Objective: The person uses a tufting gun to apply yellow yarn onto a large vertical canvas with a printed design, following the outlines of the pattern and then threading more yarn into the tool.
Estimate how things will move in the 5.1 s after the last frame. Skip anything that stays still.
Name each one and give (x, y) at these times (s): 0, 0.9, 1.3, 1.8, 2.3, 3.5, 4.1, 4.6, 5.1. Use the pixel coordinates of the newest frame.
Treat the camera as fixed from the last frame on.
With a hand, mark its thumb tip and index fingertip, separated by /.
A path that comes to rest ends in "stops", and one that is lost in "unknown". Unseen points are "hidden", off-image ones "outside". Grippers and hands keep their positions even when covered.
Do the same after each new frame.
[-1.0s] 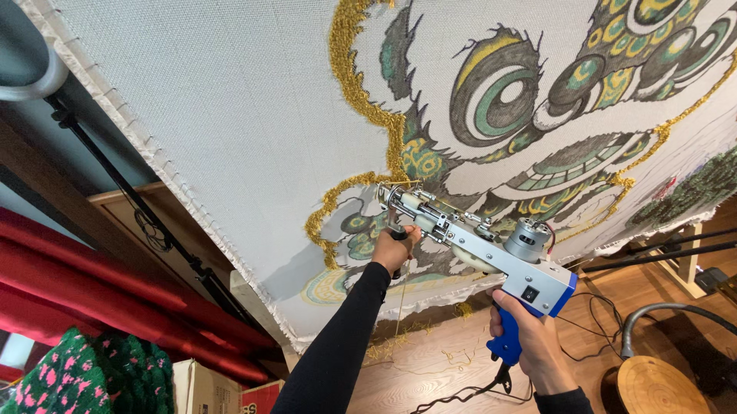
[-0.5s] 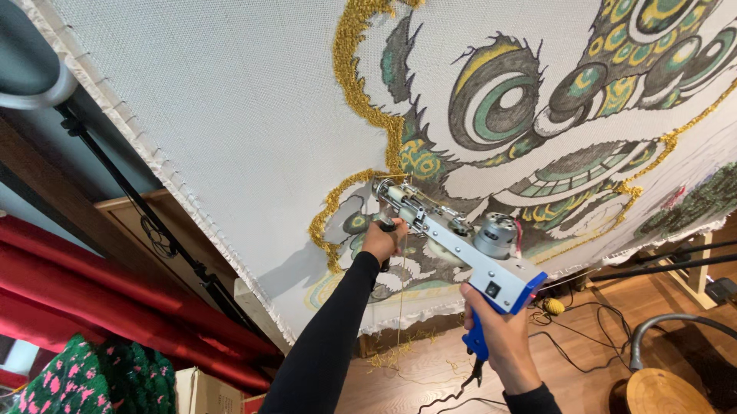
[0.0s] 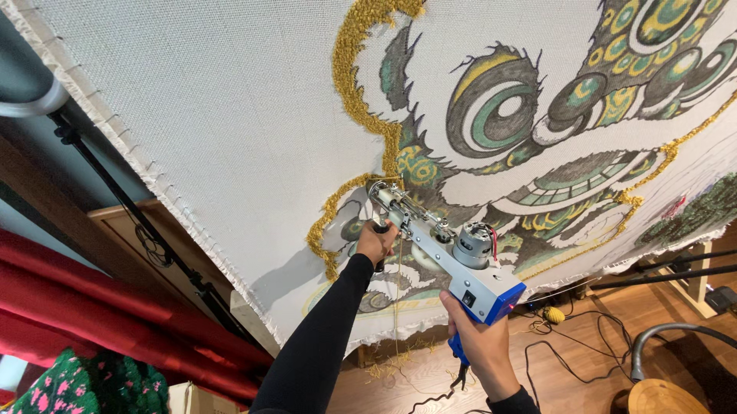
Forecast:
silver and blue tufting gun: (454, 265) (487, 269) (495, 282) (490, 283) (481, 272) (451, 266) (504, 275) (497, 281) (487, 274)
left hand: (396, 223)/(392, 236) (416, 240)/(412, 241) (424, 254)/(419, 255) (424, 260)/(416, 264) (419, 252)/(413, 254) (399, 223)/(391, 228) (427, 240)/(425, 245) (424, 252)/(422, 255) (423, 253)/(416, 253)
right hand: (444, 297)/(448, 304) (494, 313)/(486, 310) (500, 326)/(491, 325) (494, 328)/(485, 326) (481, 315)/(474, 315) (440, 294)/(447, 303) (510, 319)/(502, 314) (502, 325)/(493, 323) (491, 317)/(483, 316)

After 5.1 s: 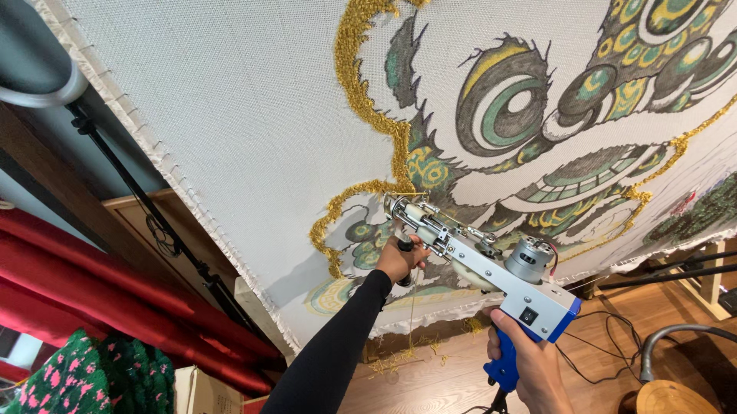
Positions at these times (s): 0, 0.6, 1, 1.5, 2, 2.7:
silver and blue tufting gun: (493, 271) (458, 275) (456, 269) (464, 271) (517, 271) (551, 275)
left hand: (428, 249)/(422, 249) (408, 236)/(397, 237) (407, 227)/(391, 229) (411, 224)/(397, 227) (441, 241)/(434, 238) (381, 197)/(390, 200)
right hand: (496, 314)/(488, 313) (448, 306)/(452, 309) (443, 297)/(451, 305) (450, 298)/(456, 302) (522, 318)/(508, 313) (554, 326)/(551, 312)

